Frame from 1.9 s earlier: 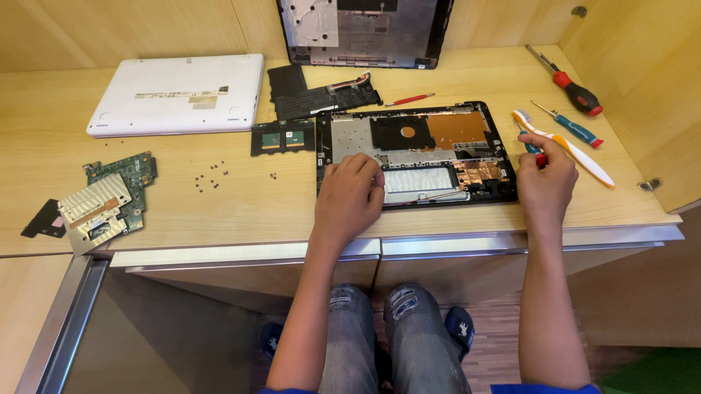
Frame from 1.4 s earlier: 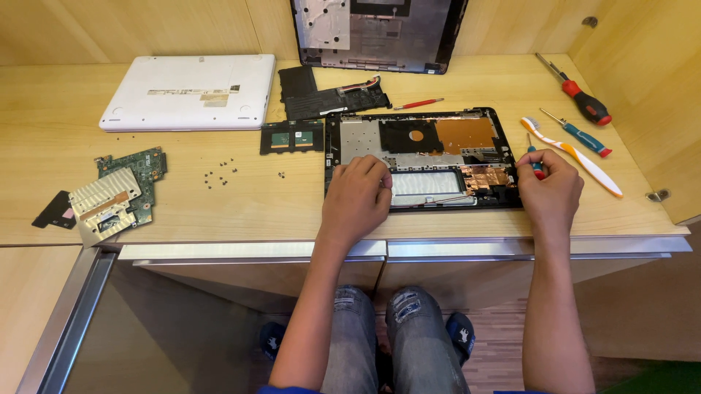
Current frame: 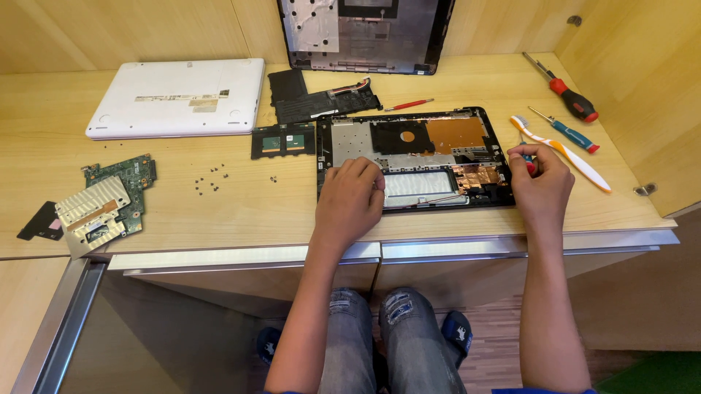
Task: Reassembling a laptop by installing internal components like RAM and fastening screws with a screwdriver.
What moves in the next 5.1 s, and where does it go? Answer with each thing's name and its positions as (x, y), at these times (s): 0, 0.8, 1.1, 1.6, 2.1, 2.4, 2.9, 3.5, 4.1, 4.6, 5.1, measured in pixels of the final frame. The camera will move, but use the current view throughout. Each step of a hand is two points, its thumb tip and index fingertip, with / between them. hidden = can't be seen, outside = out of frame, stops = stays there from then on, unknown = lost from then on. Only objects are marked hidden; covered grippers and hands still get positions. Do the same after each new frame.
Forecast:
teal precision screwdriver with red cap: (527, 159) (528, 155) (542, 162) (542, 133) (563, 131) (576, 136) (523, 148) (526, 154) (527, 145) (525, 139) (399, 82)
left hand: (373, 189)/(378, 190) (373, 191)/(379, 192) (373, 193)/(379, 195) (372, 189)/(379, 191) (369, 188)/(378, 192) (365, 187)/(378, 192) (365, 188)/(378, 192) (365, 189)/(378, 193) (370, 188)/(379, 193) (375, 121)/(375, 112) (385, 123)/(381, 110)
right hand: (517, 157)/(509, 156) (550, 154)/(539, 160) (533, 163)/(532, 158) (546, 150)/(538, 145) (571, 149)/(562, 141) (581, 158)/(568, 149) (524, 154)/(521, 153) (541, 147)/(552, 142) (537, 150)/(550, 139) (553, 135)/(561, 126) (424, 44)/(418, 40)

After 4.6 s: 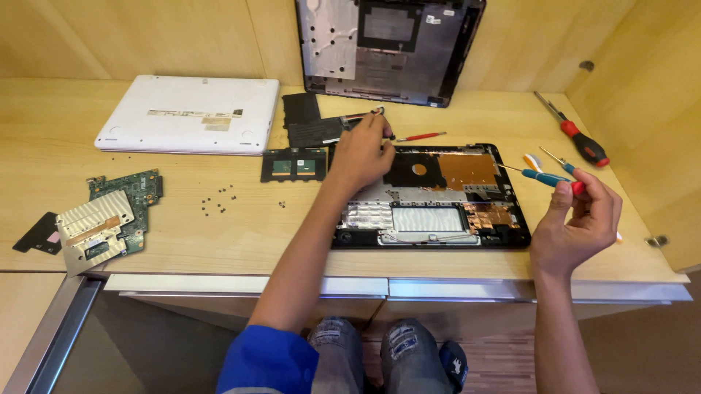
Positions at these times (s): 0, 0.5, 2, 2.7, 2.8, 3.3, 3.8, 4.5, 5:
teal precision screwdriver with red cap: (541, 177) (415, 111) (423, 110) (421, 111) (421, 111) (419, 107) (423, 111) (415, 116) (417, 116)
left hand: (388, 146)/(388, 136) (397, 148)/(394, 135) (400, 139)/(387, 139) (395, 142)/(385, 142) (394, 140)/(386, 141) (374, 130)/(380, 141) (399, 143)/(388, 156) (376, 131)/(362, 144) (398, 135)/(386, 145)
right hand: (570, 177)/(578, 168) (444, 76)/(437, 72) (428, 106)/(447, 67) (441, 100)/(441, 77) (450, 95)/(440, 79) (452, 97)/(445, 75) (416, 115)/(438, 71) (405, 126)/(420, 81) (406, 135)/(419, 83)

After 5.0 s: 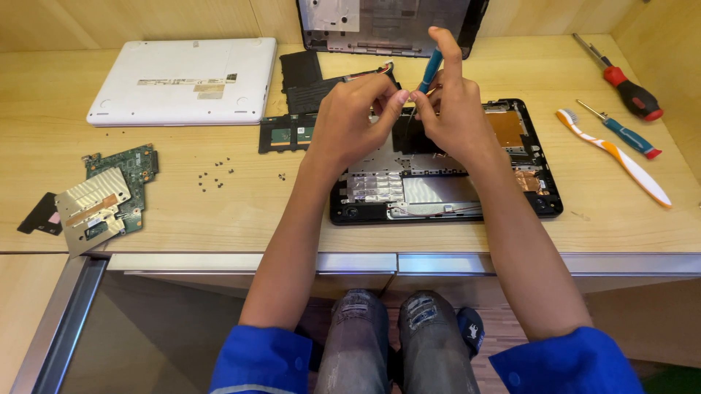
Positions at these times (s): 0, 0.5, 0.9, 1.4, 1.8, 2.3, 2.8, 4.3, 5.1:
teal precision screwdriver with red cap: (428, 74) (424, 81) (420, 81) (420, 84) (423, 76) (432, 75) (409, 91) (468, 81) (472, 64)
white and orange toothbrush: (613, 152) (613, 152) (613, 152) (613, 152) (613, 152) (613, 152) (613, 152) (613, 152) (620, 172)
left hand: (405, 98)/(392, 111) (496, 240)/(503, 226) (549, 268)/(568, 253) (515, 238)/(545, 235) (372, 101)/(371, 105) (350, 107)/(366, 104) (338, 96)/(352, 95) (354, 106)/(359, 104) (364, 107)/(364, 108)
right hand: (417, 99)/(431, 33) (414, 91)/(432, 33) (409, 90)/(428, 45) (409, 91)/(428, 65) (420, 83)/(430, 42) (427, 72)/(449, 36) (404, 95)/(426, 78) (498, 103)/(480, 85) (619, 183)/(624, 175)

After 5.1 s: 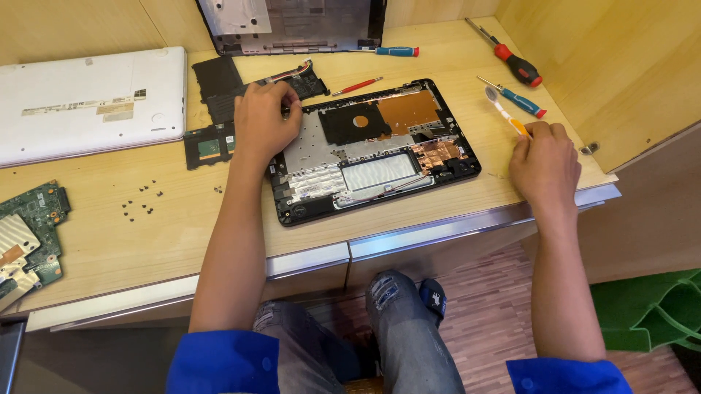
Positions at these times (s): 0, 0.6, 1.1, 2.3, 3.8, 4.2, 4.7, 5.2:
white and orange toothbrush: (522, 130) (460, 110) (454, 116) (456, 118) (471, 213) (480, 222) (490, 217) (466, 220)
left hand: (294, 105)/(294, 106) (294, 106)/(294, 106) (327, 121)/(309, 107) (327, 125)/(313, 107) (328, 119)/(311, 105) stops
right hand: (523, 140)/(526, 132) (465, 120)/(462, 111) (464, 126)/(461, 133) (465, 126)/(465, 138) (480, 239)/(481, 243) (486, 242)/(478, 233) (495, 236)/(488, 230) (467, 244)/(469, 256)

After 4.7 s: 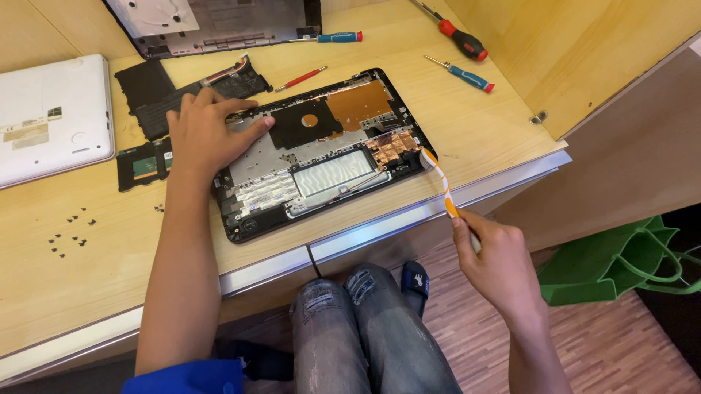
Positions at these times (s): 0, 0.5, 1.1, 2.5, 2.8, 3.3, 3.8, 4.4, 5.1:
white and orange toothbrush: (450, 205) (428, 210) (375, 237) (399, 217) (457, 94) (453, 106) stops
black touchpad module with green circuit board: (153, 163) (153, 163) (153, 163) (153, 163) (153, 163) (162, 165) (165, 163) (159, 159) (129, 120)
left hand: (270, 120)/(253, 108) (272, 119)/(253, 106) (273, 119)/(254, 106) (252, 107)/(233, 94) (137, 121)/(128, 120) (177, 165)/(144, 147) (178, 158)/(147, 152) (196, 175)/(149, 145) (127, 114)/(116, 117)
right hand: (457, 224)/(451, 218) (431, 234)/(435, 246) (381, 262)/(377, 242) (406, 238)/(401, 217) (464, 112)/(466, 100) (462, 120)/(461, 110) stops

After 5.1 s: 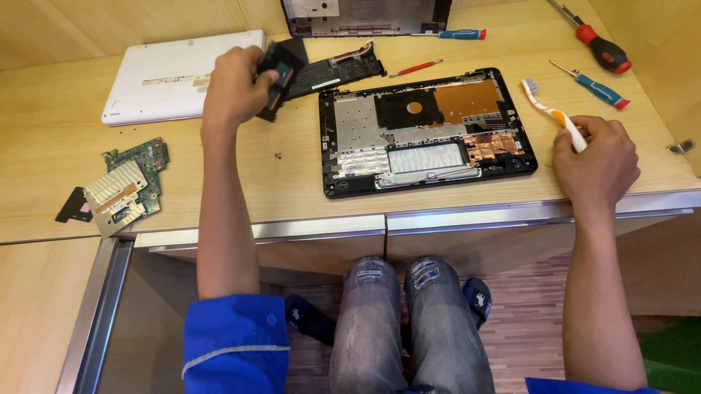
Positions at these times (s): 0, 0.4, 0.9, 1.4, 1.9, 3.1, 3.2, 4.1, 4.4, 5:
black touchpad module with green circuit board: (276, 80) (359, 34) (453, 54) (443, 76) (429, 104) (424, 153) (424, 153) (423, 154) (423, 156) (421, 150)
left hand: (272, 76)/(265, 77) (345, 29)/(336, 1) (430, 57)/(419, 46) (429, 80)/(425, 63) (416, 93)/(407, 83) (413, 137)/(407, 137) (412, 135)/(406, 136) (408, 142)/(405, 140) (410, 142)/(407, 137) (387, 126)/(400, 135)
right hand: (568, 133)/(572, 123) (588, 130)/(596, 115) (509, 54)/(519, 23) (477, 76)/(489, 42) (468, 89)/(460, 73) (460, 137)/(451, 130) (460, 138)/(452, 131) (459, 144)/(454, 136) (460, 140)/(455, 136) (464, 124)/(457, 125)

